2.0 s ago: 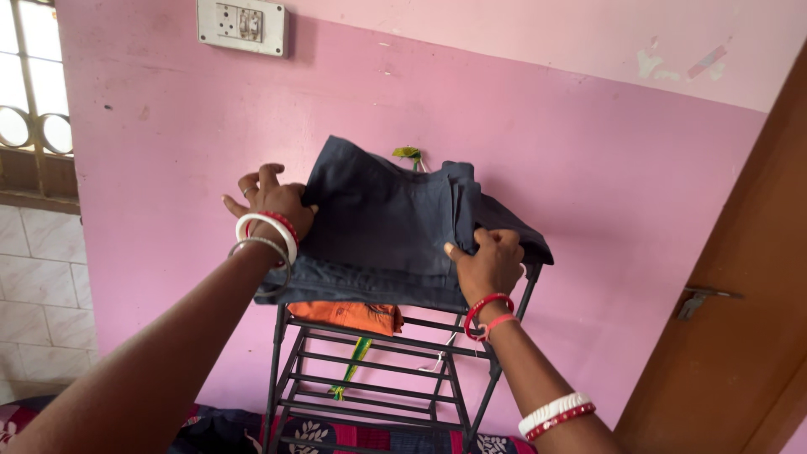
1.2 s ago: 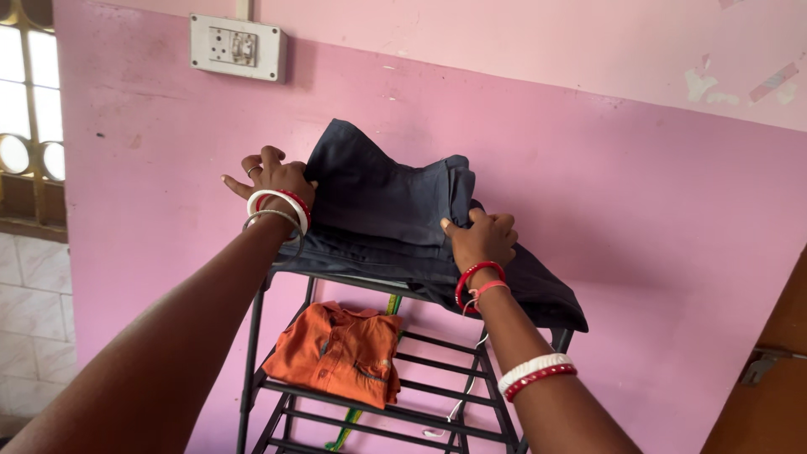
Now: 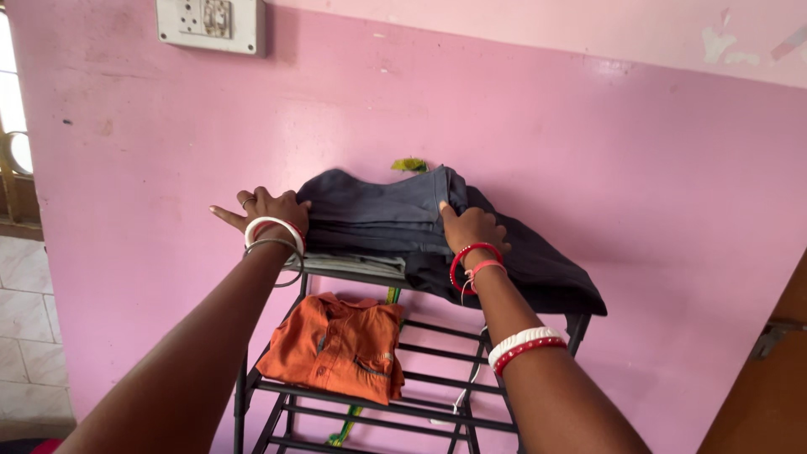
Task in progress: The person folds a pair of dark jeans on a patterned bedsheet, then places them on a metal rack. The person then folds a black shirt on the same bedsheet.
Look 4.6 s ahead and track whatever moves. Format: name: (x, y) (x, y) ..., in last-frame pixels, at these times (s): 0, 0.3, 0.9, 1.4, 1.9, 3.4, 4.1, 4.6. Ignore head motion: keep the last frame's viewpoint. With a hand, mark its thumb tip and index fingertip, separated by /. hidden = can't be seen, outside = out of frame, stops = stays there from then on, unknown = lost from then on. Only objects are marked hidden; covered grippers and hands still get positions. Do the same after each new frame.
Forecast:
left hand: (306, 198)/(290, 200) (305, 203)/(290, 196) (337, 263)/(318, 224) outside/(337, 436) outside outside outside outside
right hand: (443, 204)/(470, 216) (445, 208)/(460, 190) (424, 261)/(445, 220) (424, 417)/(443, 378) outside outside outside outside

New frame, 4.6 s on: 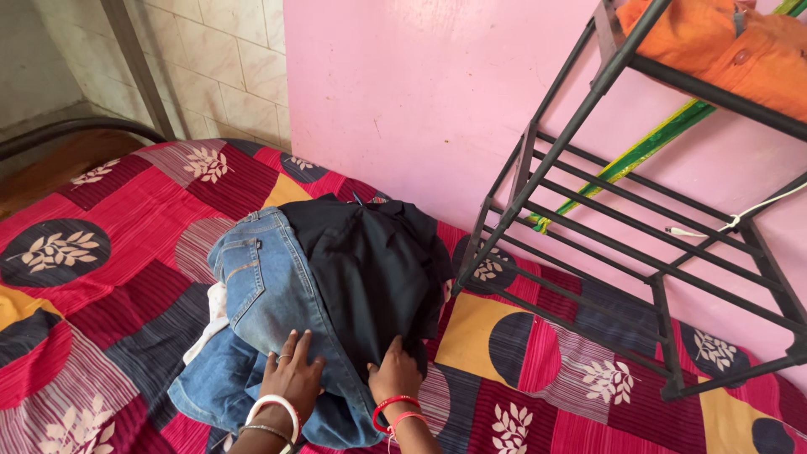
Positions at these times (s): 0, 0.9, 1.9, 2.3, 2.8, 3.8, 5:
black garment: (363, 277) (361, 275) (375, 274) (385, 288) (431, 365) outside outside
light blue jeans: (271, 293) (270, 297) (277, 305) (276, 310) (293, 310) stops
left hand: (316, 389)/(321, 358) (313, 366)/(321, 352) (312, 385)/(319, 369) (336, 395)/(331, 342) (369, 373)/(387, 332) outside/(545, 437) outside
right hand: (366, 365)/(394, 341) (390, 336)/(401, 314) (451, 322)/(448, 314) (476, 326)/(470, 305) (542, 355)/(539, 383) outside outside

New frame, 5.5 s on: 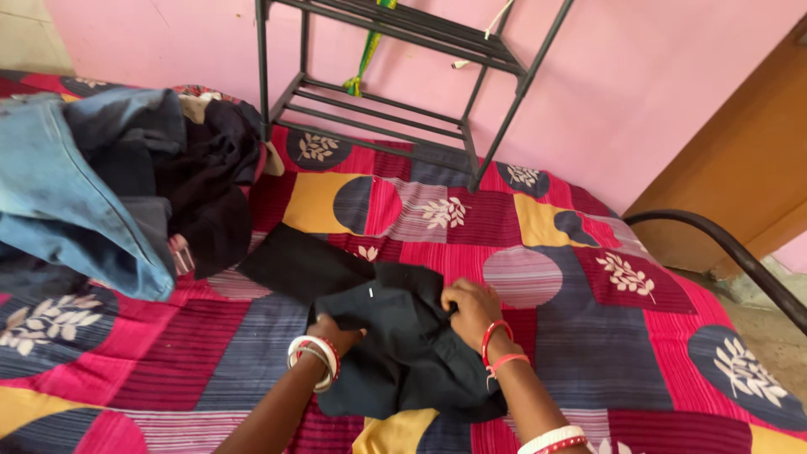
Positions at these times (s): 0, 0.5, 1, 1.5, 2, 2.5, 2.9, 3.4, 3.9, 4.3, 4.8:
black garment: (391, 338) (394, 331) (391, 332) (359, 360) (355, 396) (337, 388) (338, 392) (363, 395) (351, 398) (350, 381) (350, 381)
left hand: (365, 333)/(323, 320) (360, 346)/(311, 323) (356, 348)/(334, 352) (308, 323)/(287, 324) (346, 398)/(326, 346) (245, 373)/(223, 358) (279, 366)/(256, 339) (314, 388)/(306, 367) (296, 404)/(295, 384) (305, 392)/(306, 366) (314, 389)/(285, 346)
right hand: (458, 311)/(449, 308) (460, 334)/(462, 312) (436, 393)/(436, 352) outside/(329, 423) (411, 404)/(391, 382) (435, 400)/(417, 379) (418, 424)/(405, 392) (458, 425)/(439, 399) (427, 376)/(417, 362) (402, 373)/(398, 357) (382, 344)/(406, 319)

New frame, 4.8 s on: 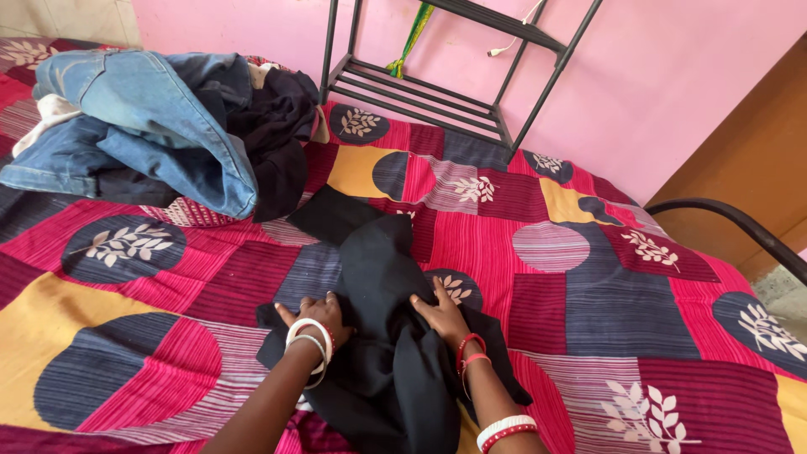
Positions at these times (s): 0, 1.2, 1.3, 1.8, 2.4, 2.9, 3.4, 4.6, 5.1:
black garment: (385, 330) (403, 301) (404, 295) (391, 320) (391, 323) (396, 310) (403, 286) (400, 285) (401, 300)
left hand: (354, 331)/(327, 292) (268, 237)/(241, 223) (269, 242)/(241, 225) (337, 328)/(333, 294) (313, 328)/(305, 288) (282, 279)/(287, 273) (293, 236)/(292, 221) (278, 251)/(291, 231) (308, 241)/(313, 227)
right hand: (416, 298)/(437, 283) (588, 255)/(589, 284) (579, 253)/(582, 273) (460, 337)/(461, 317) (502, 372)/(494, 348) (530, 303)/(534, 293) (509, 262)/(518, 255) (449, 277)/(451, 263) (485, 265)/(476, 262)

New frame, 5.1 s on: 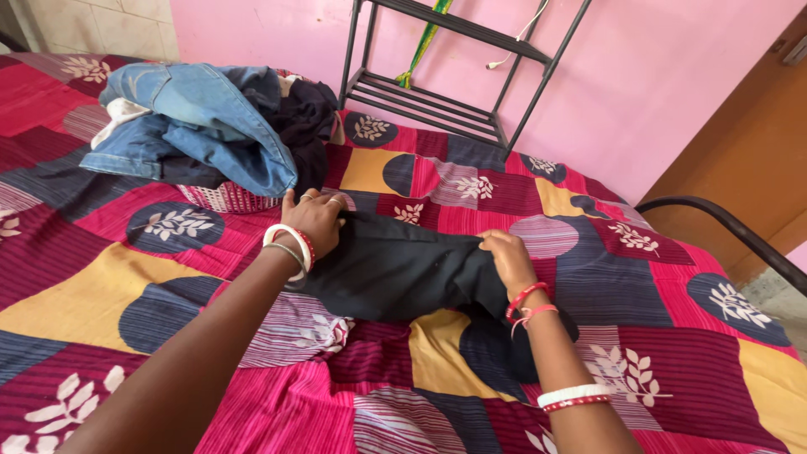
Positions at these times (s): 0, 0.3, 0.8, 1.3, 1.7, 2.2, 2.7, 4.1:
black garment: (414, 271) (418, 292) (417, 274) (416, 274) (420, 280) (414, 262) (410, 282) (407, 292)
left hand: (338, 221)/(341, 210) (363, 256)/(348, 231) (356, 241)/(357, 215) (383, 321)/(389, 276) (368, 279)/(379, 262) (371, 231)/(369, 208) (362, 342)/(378, 289) (344, 256)/(357, 246)
right hand: (484, 242)/(477, 241) (470, 261)/(468, 256) (470, 236)/(471, 230) (434, 298)/(437, 286) (430, 299)/(427, 287) (444, 228)/(447, 222) (429, 278)/(427, 274) (428, 279)/(432, 276)

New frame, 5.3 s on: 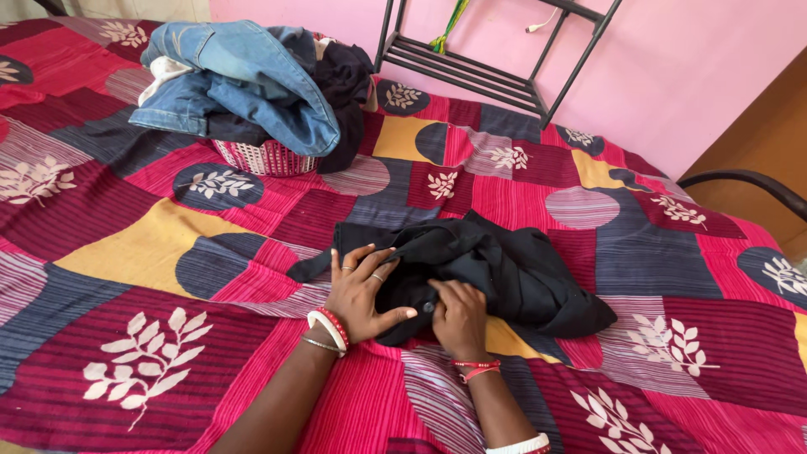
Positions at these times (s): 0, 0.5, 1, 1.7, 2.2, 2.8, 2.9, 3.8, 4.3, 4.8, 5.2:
black garment: (454, 267) (461, 268) (449, 255) (446, 266) (443, 267) (445, 268) (445, 268) (450, 276) (458, 265) (445, 229) (444, 266)
left hand: (407, 308)/(391, 259) (374, 274)/(365, 247) (368, 270)/(342, 242) (360, 244)/(341, 248) (363, 205)/(364, 217) (371, 243)/(354, 238) (365, 243)/(349, 234) (427, 292)/(410, 248) (409, 296)/(411, 277) (325, 200)/(334, 176) (335, 251)/(344, 233)
right hand: (442, 297)/(432, 277) (404, 250)/(404, 241) (473, 196)/(479, 188) (454, 210)/(460, 204) (443, 216)/(451, 214) (442, 218)/(450, 214) (444, 217)/(453, 215) (464, 254)/(457, 246) (486, 308)/(495, 251) (551, 255)/(555, 226) (518, 280)/(511, 262)

